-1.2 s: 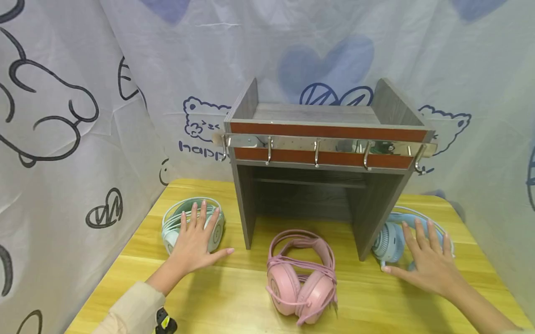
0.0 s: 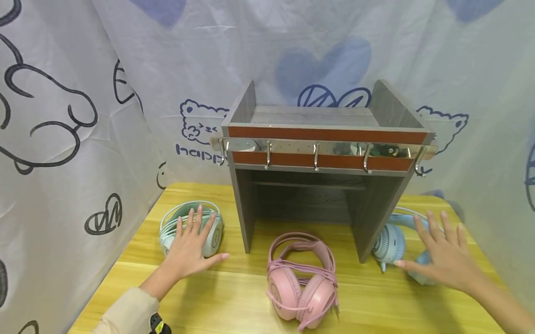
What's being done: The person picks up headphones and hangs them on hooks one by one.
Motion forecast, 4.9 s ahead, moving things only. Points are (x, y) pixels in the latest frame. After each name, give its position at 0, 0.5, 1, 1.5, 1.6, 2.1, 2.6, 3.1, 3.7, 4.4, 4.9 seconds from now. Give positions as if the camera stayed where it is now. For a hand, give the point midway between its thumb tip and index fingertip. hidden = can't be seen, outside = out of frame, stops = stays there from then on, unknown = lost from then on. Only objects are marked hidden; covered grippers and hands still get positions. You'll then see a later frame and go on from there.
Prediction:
right hand: (398, 233) (416, 216) (436, 187) (443, 153) (443, 148) (417, 134) (411, 133) stops

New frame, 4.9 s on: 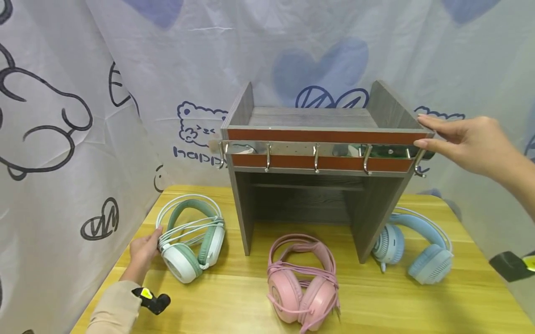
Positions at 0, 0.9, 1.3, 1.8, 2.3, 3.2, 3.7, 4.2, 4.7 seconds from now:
mint green headphones: (191, 238) (194, 238) (194, 240) (195, 238) (194, 237) (193, 233) (194, 234) (197, 233) (210, 237)

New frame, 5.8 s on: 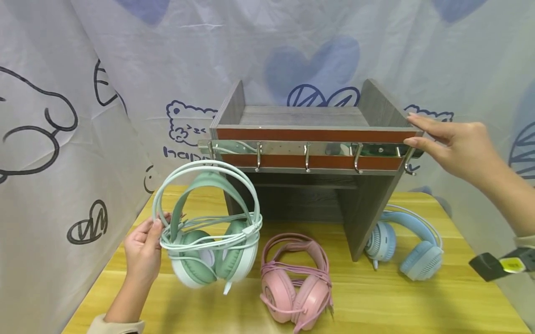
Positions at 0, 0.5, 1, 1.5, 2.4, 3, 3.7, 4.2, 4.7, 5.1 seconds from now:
mint green headphones: (208, 228) (210, 226) (210, 225) (212, 219) (216, 218) (212, 214) stops
left hand: (168, 214) (170, 212) (171, 211) (176, 208) (178, 207) (165, 219) (188, 246) (216, 264) (238, 268) (249, 268)

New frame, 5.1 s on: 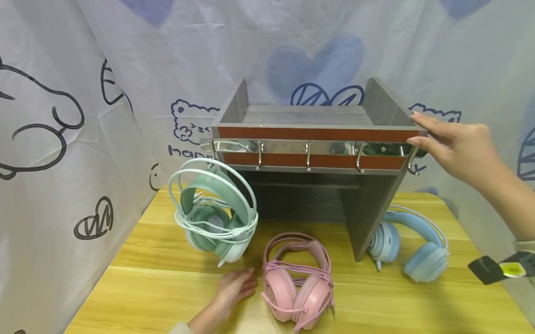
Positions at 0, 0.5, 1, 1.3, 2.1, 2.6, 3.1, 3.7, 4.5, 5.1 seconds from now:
pink headphones: (298, 280) (298, 280) (298, 279) (298, 279) (300, 279) (303, 278) (305, 276) (309, 277) (317, 270) (320, 267)
left hand: (252, 267) (264, 261) (268, 258) (270, 258) (271, 258) (272, 258) (274, 254) (276, 253) (278, 245) (278, 242)

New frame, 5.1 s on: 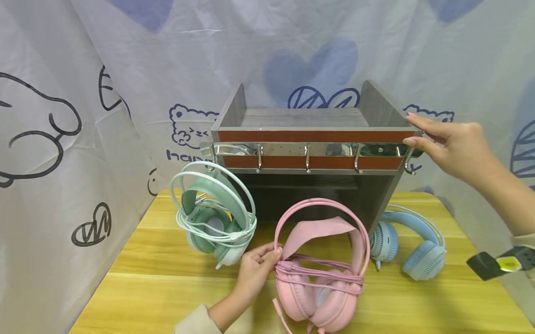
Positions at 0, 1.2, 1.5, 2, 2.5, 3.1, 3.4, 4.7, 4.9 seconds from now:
pink headphones: (321, 267) (326, 256) (323, 249) (319, 243) (316, 240) (312, 232) (312, 225) (310, 211) (310, 211)
left hand: (279, 244) (278, 231) (274, 226) (271, 222) (270, 222) (270, 220) (271, 219) (275, 225) (262, 214)

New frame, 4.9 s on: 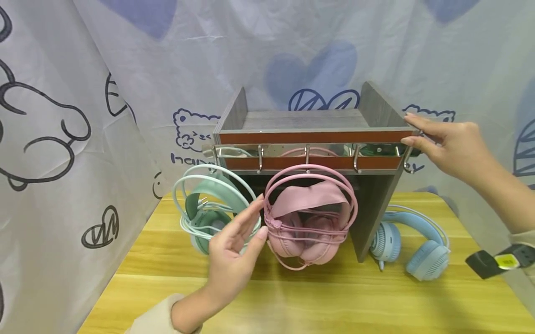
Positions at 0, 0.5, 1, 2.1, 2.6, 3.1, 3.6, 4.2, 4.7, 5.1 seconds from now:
left hand: (263, 214) (230, 178) (225, 153) (222, 133) (228, 133) stops
right hand: (395, 132) (395, 133) (395, 131) (395, 132) (395, 131) (395, 131) (397, 132) (416, 132) (428, 158) (435, 176)

